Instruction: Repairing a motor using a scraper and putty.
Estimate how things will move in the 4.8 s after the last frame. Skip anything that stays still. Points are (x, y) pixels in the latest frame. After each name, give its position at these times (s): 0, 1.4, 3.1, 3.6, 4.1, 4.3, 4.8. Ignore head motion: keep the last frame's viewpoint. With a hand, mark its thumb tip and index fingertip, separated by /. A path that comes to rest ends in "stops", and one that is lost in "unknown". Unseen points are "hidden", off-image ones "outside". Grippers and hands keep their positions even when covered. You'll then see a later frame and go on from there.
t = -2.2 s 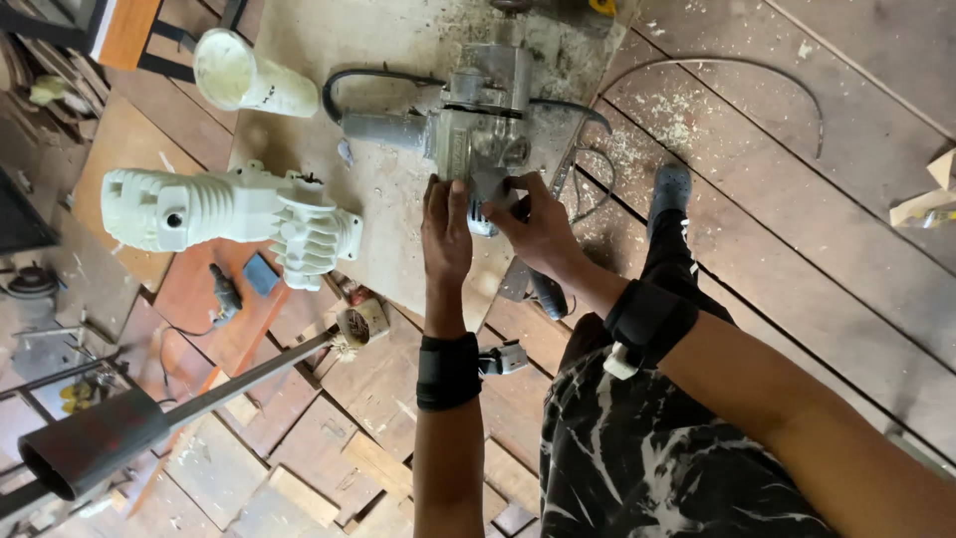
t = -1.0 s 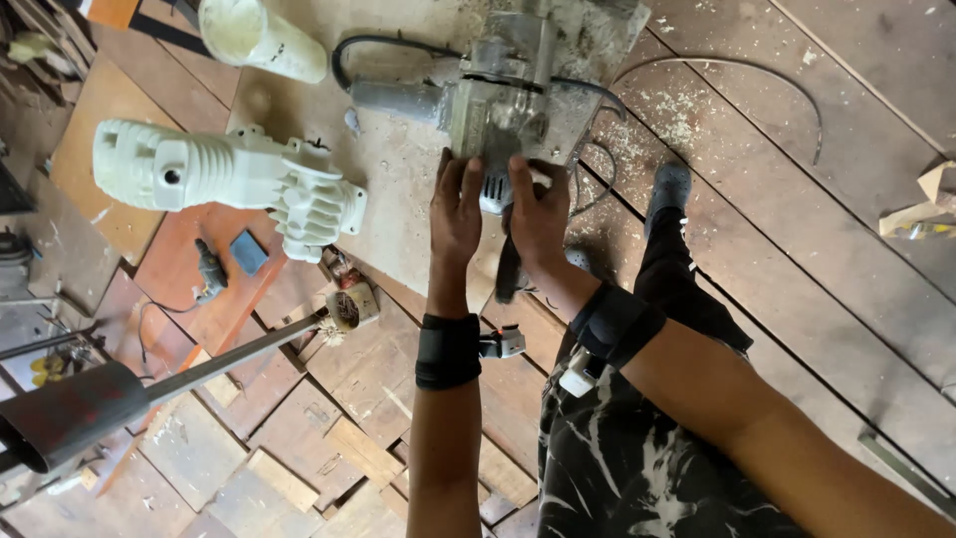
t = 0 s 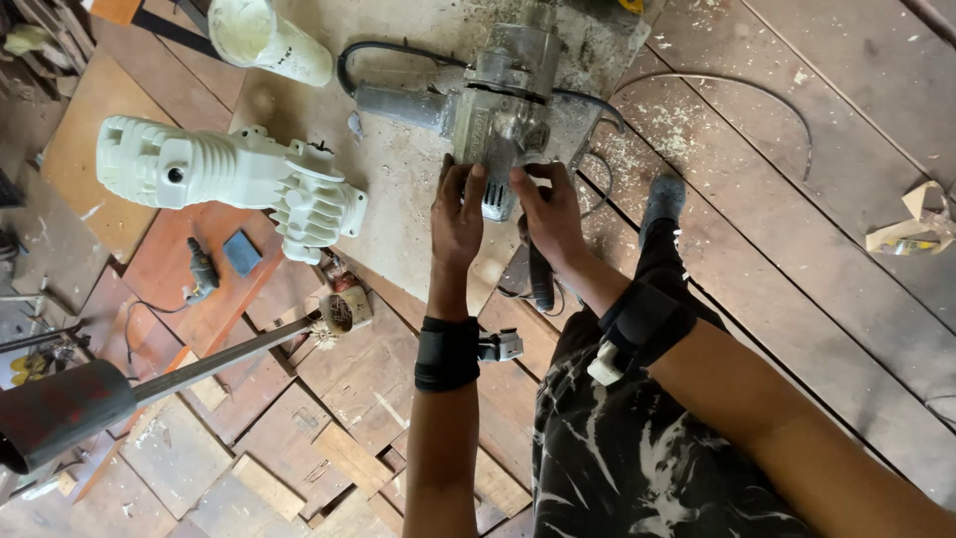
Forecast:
green-handled putty scraper: (529, 232) (504, 159) (414, 188) (422, 154) (407, 164) (399, 159) (393, 186)
gray electric drill motor: (500, 108) (462, 153) hidden (430, 134) (423, 158) (420, 168) (425, 169)
left hand: (477, 166)/(480, 175) (443, 161)/(449, 152) unknown
right hand: (517, 174)/(521, 174) (559, 187)/(512, 132) (448, 207)/(450, 201) (458, 179)/(460, 169) (442, 180)/(444, 173) (445, 180)/(446, 168) (436, 198)/(436, 188)

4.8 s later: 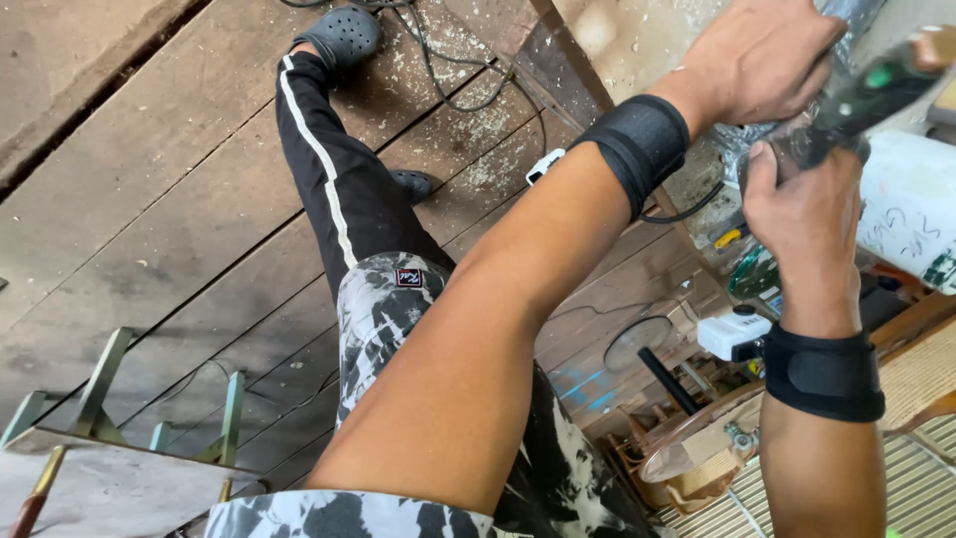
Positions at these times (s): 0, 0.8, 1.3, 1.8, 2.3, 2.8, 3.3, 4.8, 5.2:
green-handled putty scraper: (829, 123) (812, 191) (880, 152) (824, 243) (788, 237) (770, 233) (835, 253) (772, 206) (774, 212)
gray electric drill motor: (780, 131) (803, 132) (790, 128) (799, 132) (804, 129) (819, 142) (832, 132) (784, 95) (793, 91)
left hand: (823, 63)/(815, 48) (834, 62)/(819, 56) (827, 64)/(817, 52) (832, 64)/(813, 56) (826, 50)/(811, 38) (836, 72)/(818, 60) (870, 52)/(861, 31) (812, 14)/(788, 1) (819, 12)/outside
right hand: (769, 157)/(770, 155) (762, 173)/(767, 176) (768, 162)/(782, 175) (754, 197)/(754, 208) (745, 181)/(750, 188) (739, 206)/(737, 215) (789, 200)/(806, 184) (739, 152)/(736, 166) (741, 154)/(743, 155)

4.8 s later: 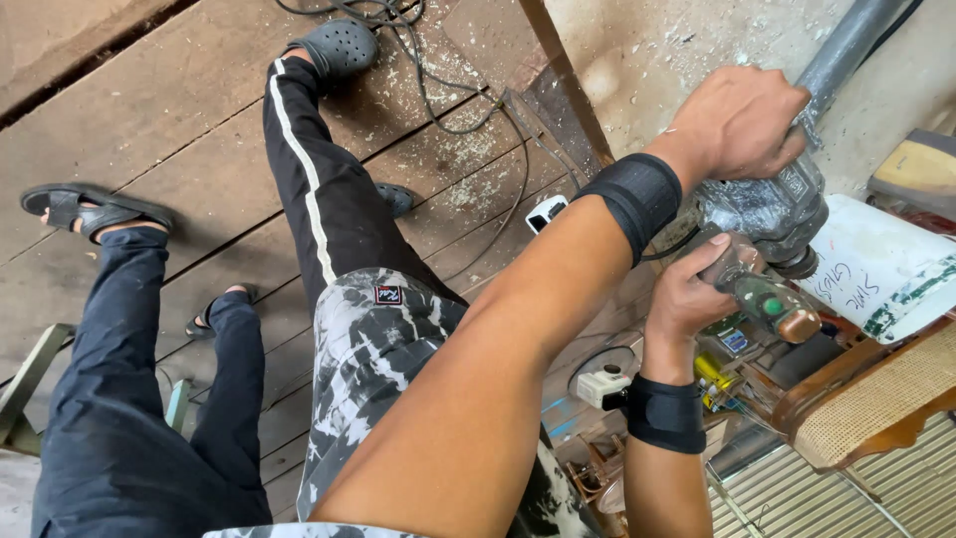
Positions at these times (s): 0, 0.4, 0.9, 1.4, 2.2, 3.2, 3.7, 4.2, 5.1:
green-handled putty scraper: (751, 287) (753, 292) (757, 303) (752, 305) (707, 312) (711, 302) (729, 294) (767, 287) (787, 279)
right hand: (728, 237)/(723, 247) (730, 239)/(730, 239) (735, 244)/(739, 248) (732, 242)/(730, 245) (716, 249)/(728, 243) (717, 231)/(721, 222) (723, 231)/(734, 226) (733, 228)/(749, 227) (744, 229)/(751, 230)

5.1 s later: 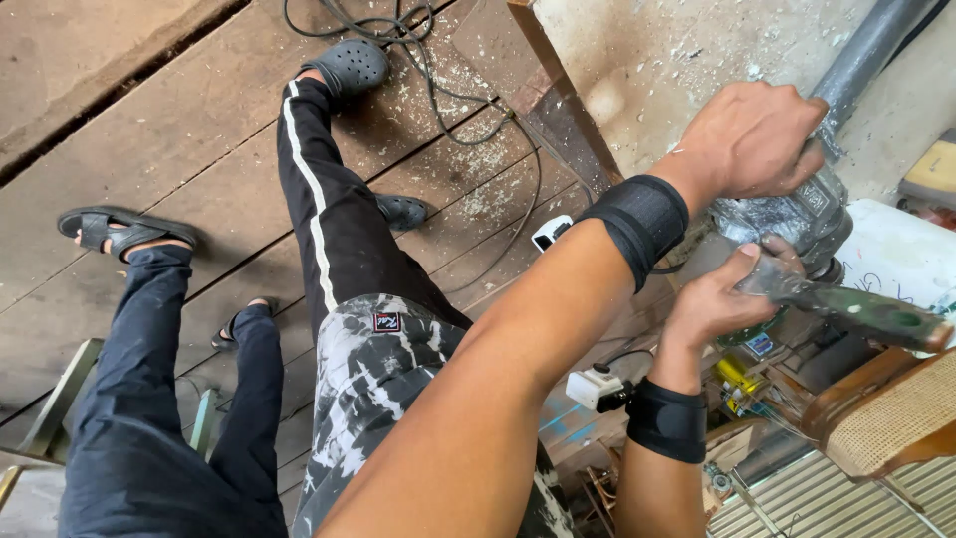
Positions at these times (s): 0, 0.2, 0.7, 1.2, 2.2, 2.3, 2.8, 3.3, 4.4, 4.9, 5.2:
green-handled putty scraper: (807, 293) (819, 285) (819, 270) (818, 274) (816, 255) (822, 244) (815, 287) (809, 277) (765, 293) (703, 294) (656, 301)
gray electric drill motor: (789, 206) (792, 208) (787, 202) (784, 202) (781, 199) (777, 193) (781, 198) (781, 195) (765, 194) (751, 209) (722, 226)
left hand: (812, 147)/(794, 130) (813, 145)/(795, 130) (809, 145)/(793, 129) (803, 145)/(789, 128) (802, 145)/(787, 131) (801, 146)/(787, 130) (801, 139)/(786, 119) (796, 135)/(775, 116) (777, 139)/(767, 115) (740, 158)/(737, 136) (713, 175)/(712, 159)
right hand: (759, 243)/(768, 242) (764, 246)/(767, 242) (770, 242)/(772, 241) (776, 244)/(793, 249) (774, 229)/(791, 245) (771, 228)/(792, 245) (778, 240)/(774, 236) (769, 231)/(762, 234) (751, 249)/(731, 247) (689, 259)/(681, 246) (660, 267)/(648, 254)

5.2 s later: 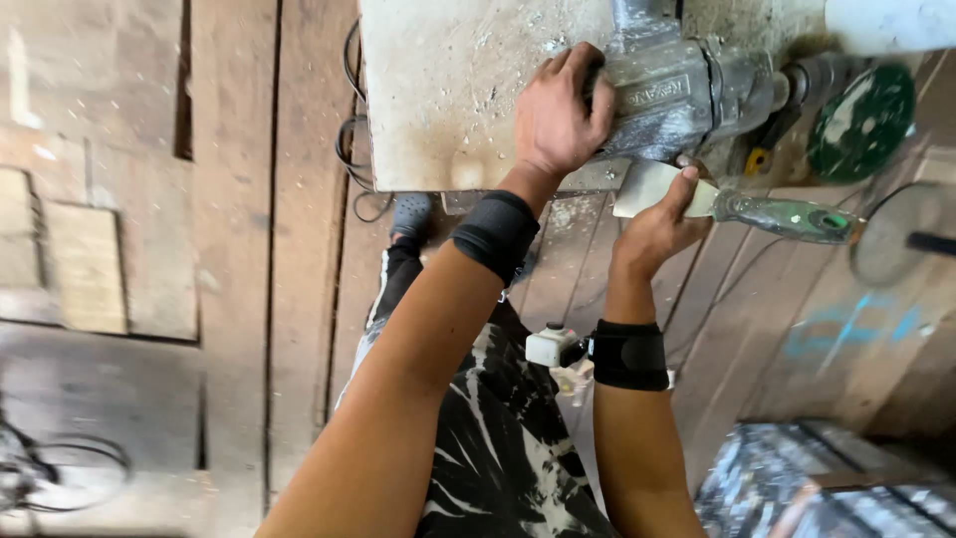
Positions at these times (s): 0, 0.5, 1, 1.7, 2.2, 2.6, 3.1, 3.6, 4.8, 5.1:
green-handled putty scraper: (729, 205) (681, 250) (680, 245) (664, 258) (665, 259) (675, 246) (669, 249) (687, 227) (692, 231) (829, 237)
gray electric drill motor: (680, 97) (676, 134) (672, 151) (665, 147) (674, 145) (661, 150) (660, 142) (655, 134) (671, 146) (682, 152)
left hand: (604, 78)/(598, 62) (605, 112)/(605, 96) (613, 117)/(610, 100) (613, 115)/(607, 102) (615, 116)/(613, 100) (603, 120)/(602, 104) (604, 113)/(601, 100) (598, 109)/(593, 96) (607, 121)/(605, 105) (617, 131)/(617, 117)
right hand: (691, 172)/(680, 165) (666, 212)/(662, 210) (640, 213)/(632, 215) (641, 215)/(621, 226) (645, 212)/(622, 215) (632, 213)/(612, 217) (643, 209)/(625, 220) (653, 197)/(640, 204) (644, 209)/(630, 205) (776, 202)/(784, 178)

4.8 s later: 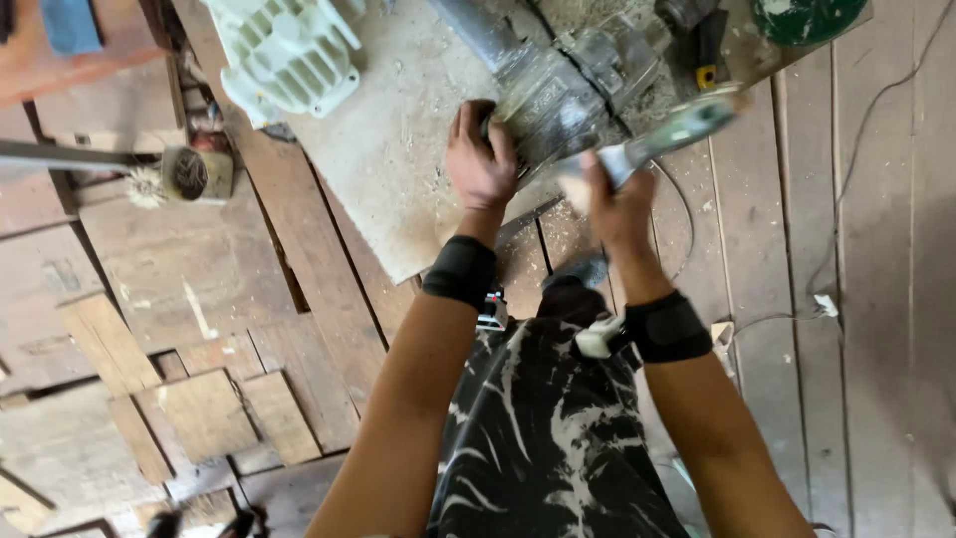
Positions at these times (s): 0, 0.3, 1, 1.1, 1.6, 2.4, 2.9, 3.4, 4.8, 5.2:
green-handled putty scraper: (645, 148) (765, 75) (700, 6) outside outside outside outside outside outside outside
gray electric drill motor: (571, 93) (579, 92) (562, 134) (563, 131) (534, 132) (544, 137) (537, 127) (543, 133) stops
left hand: (492, 115)/(490, 102) (502, 118)/(500, 106) (528, 110)/(497, 122) (529, 112)/(490, 119) (487, 91)/(433, 96) (487, 116)/(458, 109) (508, 103)/(473, 82) (512, 107)/(480, 86) (511, 109)/(478, 90) (513, 113)/(479, 96)
right hand: (579, 159)/(577, 159) (673, 82)/(681, 51) (637, 40)/(626, 40) (634, 40)/(619, 32) (671, 22)/(674, 20) (640, 12)/outside (603, 26)/(604, 26) (612, 27)/(608, 33) (615, 28)/(607, 37) (610, 16)/(613, 10)

